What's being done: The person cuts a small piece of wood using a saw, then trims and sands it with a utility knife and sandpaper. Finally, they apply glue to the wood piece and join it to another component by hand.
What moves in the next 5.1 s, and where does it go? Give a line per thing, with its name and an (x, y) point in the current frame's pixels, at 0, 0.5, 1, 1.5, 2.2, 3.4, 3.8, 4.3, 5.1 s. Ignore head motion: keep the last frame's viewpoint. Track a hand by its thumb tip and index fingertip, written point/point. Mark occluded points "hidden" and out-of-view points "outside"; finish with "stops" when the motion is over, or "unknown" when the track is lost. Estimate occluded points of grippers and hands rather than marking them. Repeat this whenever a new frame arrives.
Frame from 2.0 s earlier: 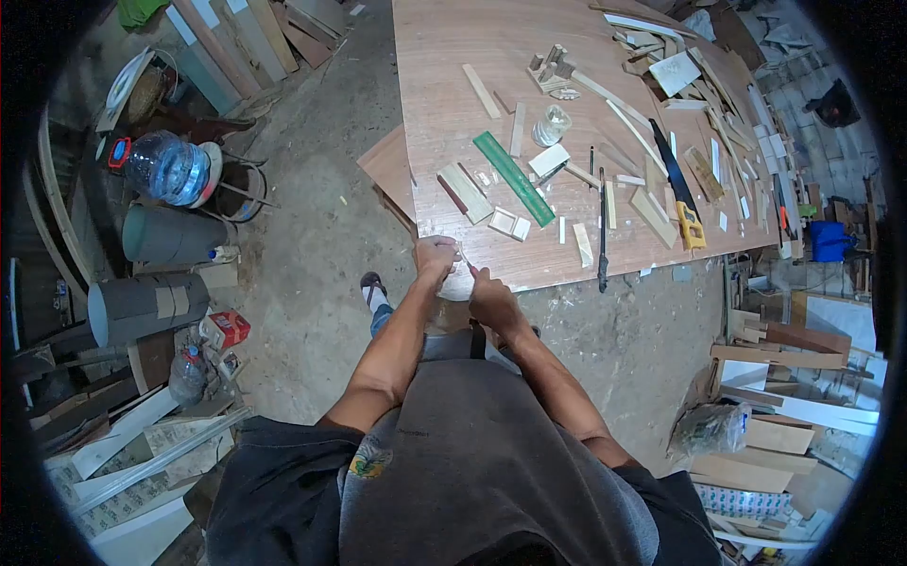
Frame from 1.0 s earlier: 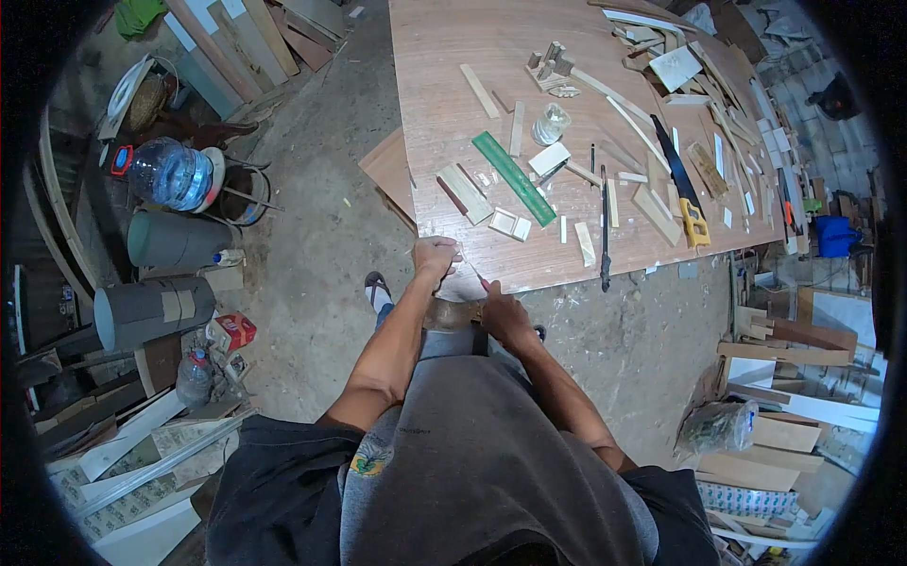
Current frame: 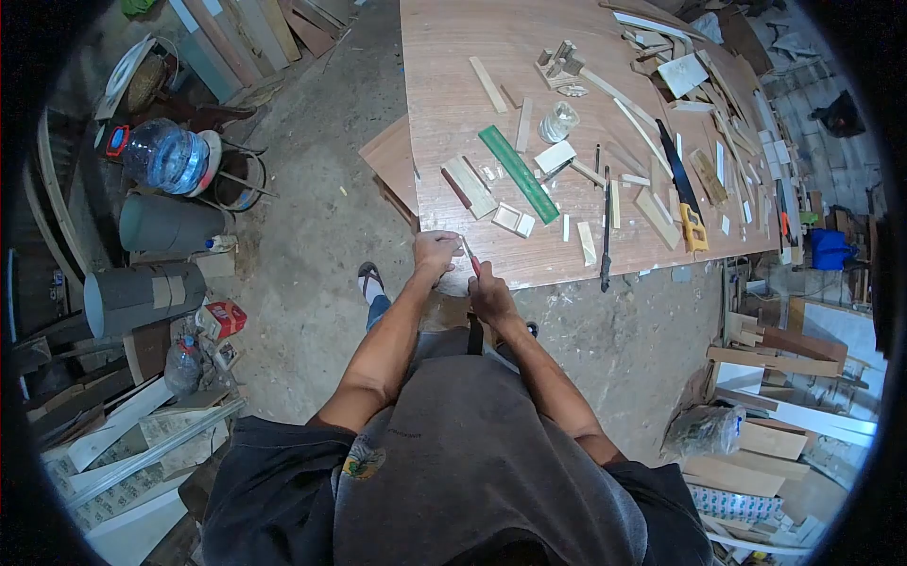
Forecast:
red utility knife: (475, 265) (474, 266) (483, 275) (478, 269) (491, 269) (510, 262) (495, 257) (510, 261) (541, 270)
small thin wood piece: (458, 249) (460, 247) (464, 248) (462, 250) (463, 250) (478, 240) (487, 251) (501, 245) (507, 266)
left hand: (460, 240)/(458, 237) (458, 241)/(458, 239) (461, 242)/(461, 239) (462, 242)/(462, 240) (461, 242)/(462, 241) (474, 237)/(478, 233) (481, 248)/(492, 228) (495, 251)/(498, 237) (506, 264)/(505, 253)
right hand: (472, 279)/(482, 272) (474, 286)/(482, 276) (480, 289)/(487, 281) (471, 281)/(481, 275) (486, 285)/(495, 276) (497, 271)/(503, 275) (508, 272)/(508, 250) (509, 252)/(508, 236) (526, 273)/(525, 267)

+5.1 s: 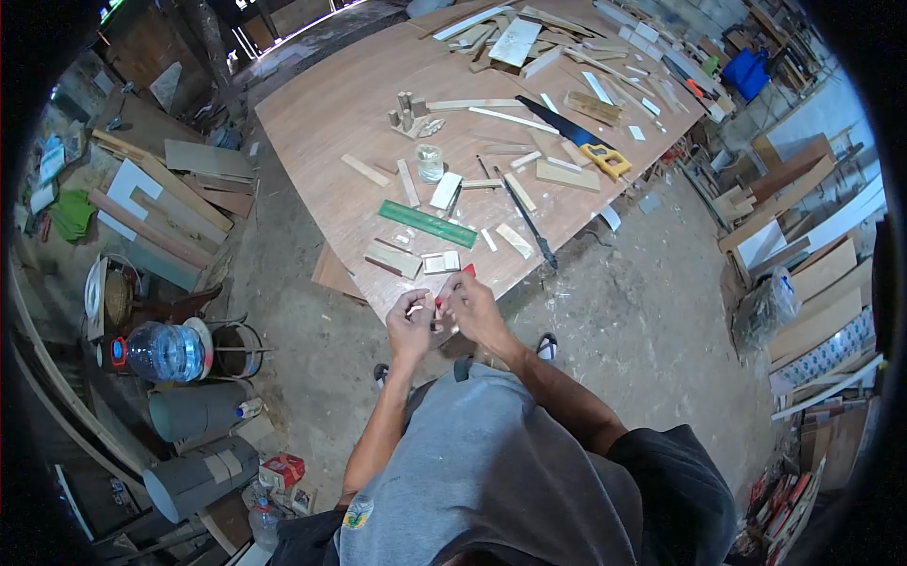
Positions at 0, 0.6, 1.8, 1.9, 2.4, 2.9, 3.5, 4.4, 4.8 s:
small thin wood piece: (434, 301) (440, 302) (526, 290) (513, 283) (453, 269) (477, 260) (465, 248) hidden hidden
wooden sanding block with maroon sandpaper: (393, 259) (393, 259) (388, 256) (376, 254) (437, 254) (466, 257) (456, 253) (438, 241) (445, 247)
left hand: (432, 301)/(430, 293) (436, 308)/(433, 291) (385, 279)/(392, 253) (385, 262)/(374, 236) (414, 252)/(439, 241) (453, 253)/(469, 236) (438, 250)/(462, 240) (418, 240)/(446, 227) (423, 245)/(450, 232)
right hand: (450, 298)/(448, 294) (447, 301)/(441, 289) (532, 296)/(529, 286) (517, 292)/(515, 280) (466, 281)/(459, 267) (488, 275)/(480, 259) (476, 274)/(468, 262) (457, 266)/(452, 250) (461, 257)/(456, 239)

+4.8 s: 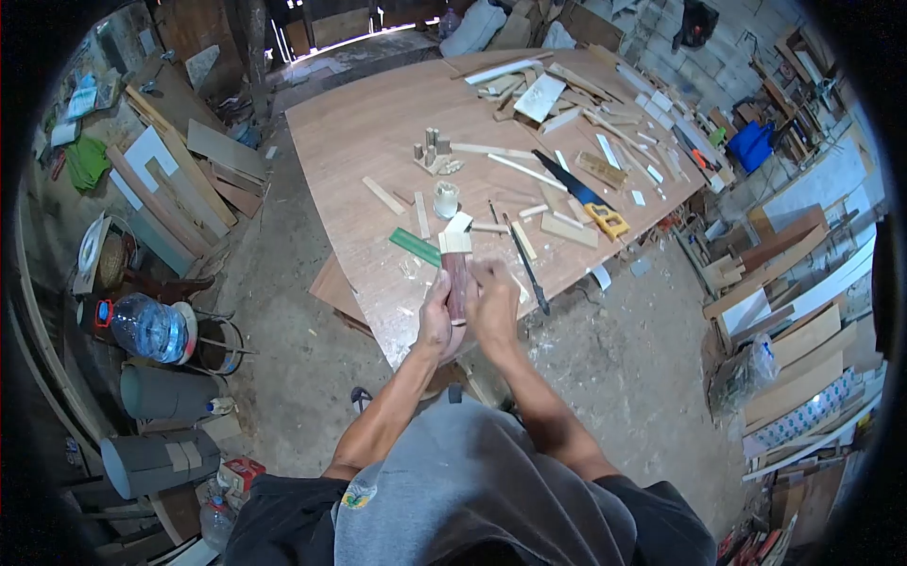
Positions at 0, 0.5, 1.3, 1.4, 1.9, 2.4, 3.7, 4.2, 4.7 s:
small thin wood piece: hidden hidden hidden hidden (463, 252) (458, 289) hidden hidden hidden
wooden sanding block with maroon sandpaper: (456, 277) (448, 274) (450, 271) (447, 268) (452, 267) (447, 270) (448, 271) (442, 266) (440, 261)
left hand: (440, 271)/(465, 264) (430, 269)/(457, 261) (431, 266)/(458, 258) (427, 264)/(454, 255) (439, 263)/(462, 259) (434, 265)/(455, 262) (428, 268)/(455, 260) (423, 259)/(452, 250) (420, 262)/(447, 253)
right hand: (473, 287)/(470, 271) (472, 290)/(470, 279) (468, 279)/(466, 263) (464, 278)/(462, 258) (470, 264)/(466, 247) (464, 289)/(462, 279) (460, 277)/(461, 263) (459, 281)/(459, 267) (453, 281)/(454, 274)

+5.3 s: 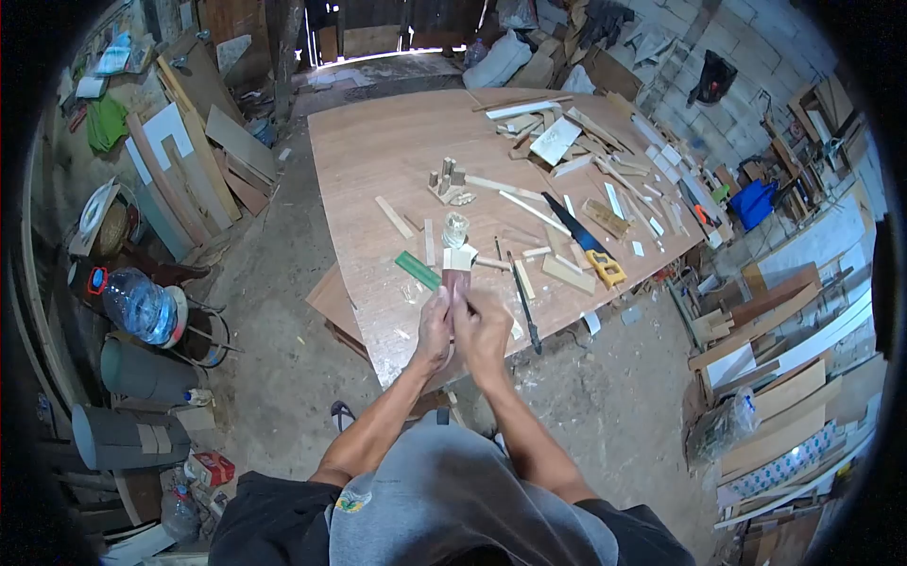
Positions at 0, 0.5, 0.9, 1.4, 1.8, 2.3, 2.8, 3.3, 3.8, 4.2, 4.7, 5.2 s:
small thin wood piece: hidden hidden hidden (488, 289) (475, 290) (468, 298) hidden hidden hidden hidden hidden (477, 296)
wooden sanding block with maroon sandpaper: (456, 289) (453, 285) (454, 285) (451, 287) (465, 289) (460, 285) (448, 287) (454, 292) (451, 289) (448, 280) (446, 278) (462, 307)
right hand: (463, 295)/(464, 282) (460, 299)/(460, 284) (461, 296)/(462, 279) (497, 288)/(493, 277) (479, 298)/(481, 281) (473, 311)/(474, 292) (469, 310)/(472, 290) (474, 301)/(475, 285) (468, 294)/(469, 278) (462, 307)/(461, 290) (454, 306)/(454, 295) (491, 313)/(486, 290)

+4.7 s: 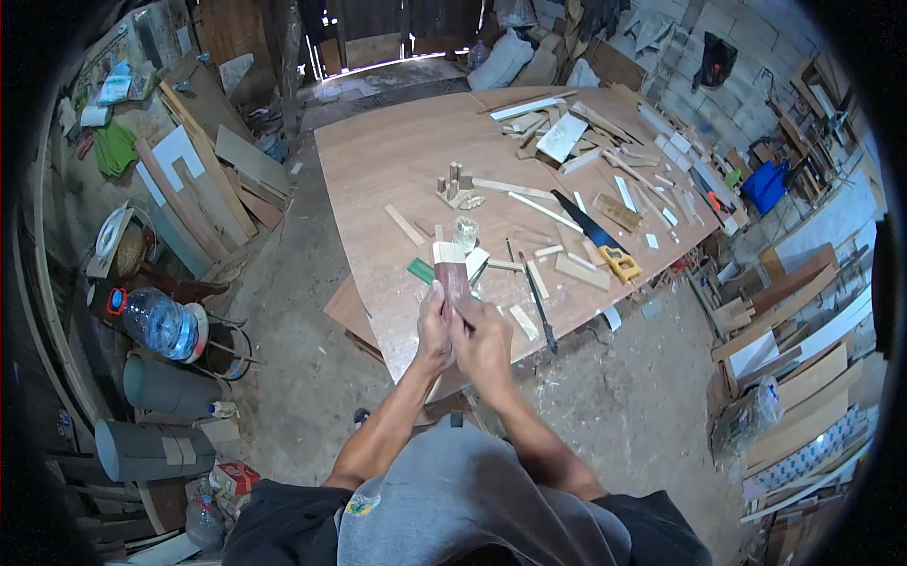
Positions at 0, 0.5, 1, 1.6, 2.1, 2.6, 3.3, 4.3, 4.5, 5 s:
small thin wood piece: hidden (481, 301) (473, 331) (486, 324) (478, 331) (500, 310) (496, 331) (494, 355) (494, 357) (485, 346)
wooden sanding block with maroon sandpaper: (451, 284) (468, 312) (471, 328) (479, 320) (484, 326) (487, 332) (485, 341) (489, 357) stops
left hand: (436, 284)/(466, 279) (447, 297)/(476, 299) (455, 309)/(481, 312) (462, 305)/(487, 305) (465, 309)/(493, 309) (473, 319)/(500, 321) (474, 320)/(501, 326) (482, 339)/(508, 344) (483, 335)/(513, 342) (472, 331)/(499, 333)
right hand: (457, 312)/(457, 301) (496, 316)/(489, 295) (500, 346)/(478, 326) (487, 333)/(492, 314) (486, 353)/(484, 337) (497, 330)/(502, 318) (510, 341)/(506, 330) (507, 376)/(492, 362) (515, 367)/(499, 349) (504, 359)/(495, 348)

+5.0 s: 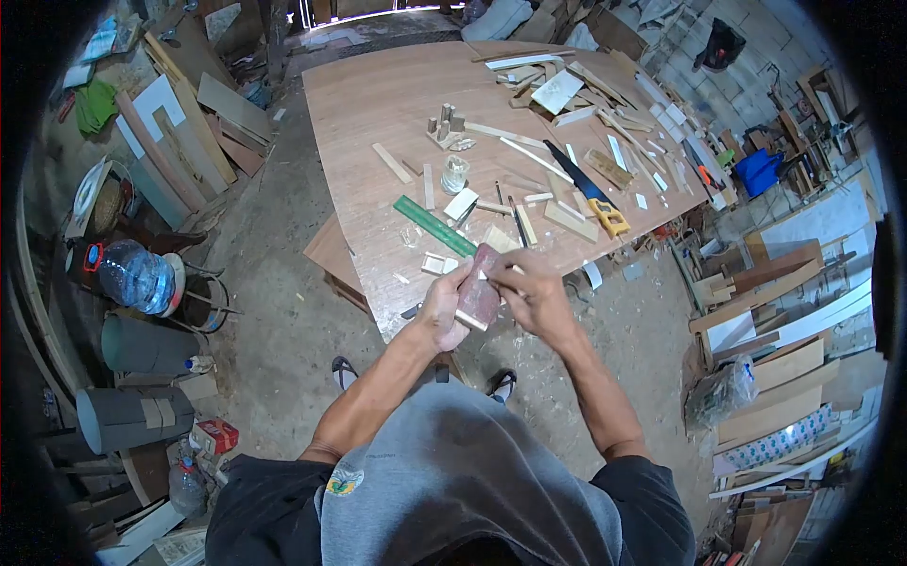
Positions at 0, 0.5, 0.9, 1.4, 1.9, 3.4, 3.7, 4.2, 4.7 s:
small thin wood piece: (482, 275) (480, 249) (453, 286) (482, 199) (468, 230) (445, 272) (452, 276) (481, 226) (494, 255)
wooden sanding block with maroon sandpaper: (482, 282) (480, 268) (463, 249) (473, 252) (455, 228) (445, 253) (448, 257) (469, 271) (386, 236)
left hand: (467, 260)/(496, 263) (458, 253)/(489, 255) (439, 238)/(471, 241) (451, 236)/(478, 236) (445, 226)/(454, 207) (425, 247)/(452, 244) (434, 253)/(453, 248) (460, 268)/(471, 257) (395, 249)/(375, 223)
right hand: (501, 290)/(493, 276) (496, 280)/(491, 267) (472, 287)/(466, 272) (493, 211)/(489, 201) (474, 235)/(472, 228) (456, 285)/(452, 275) (458, 286)/(458, 277) (487, 232)/(486, 229) (505, 261)/(500, 250)

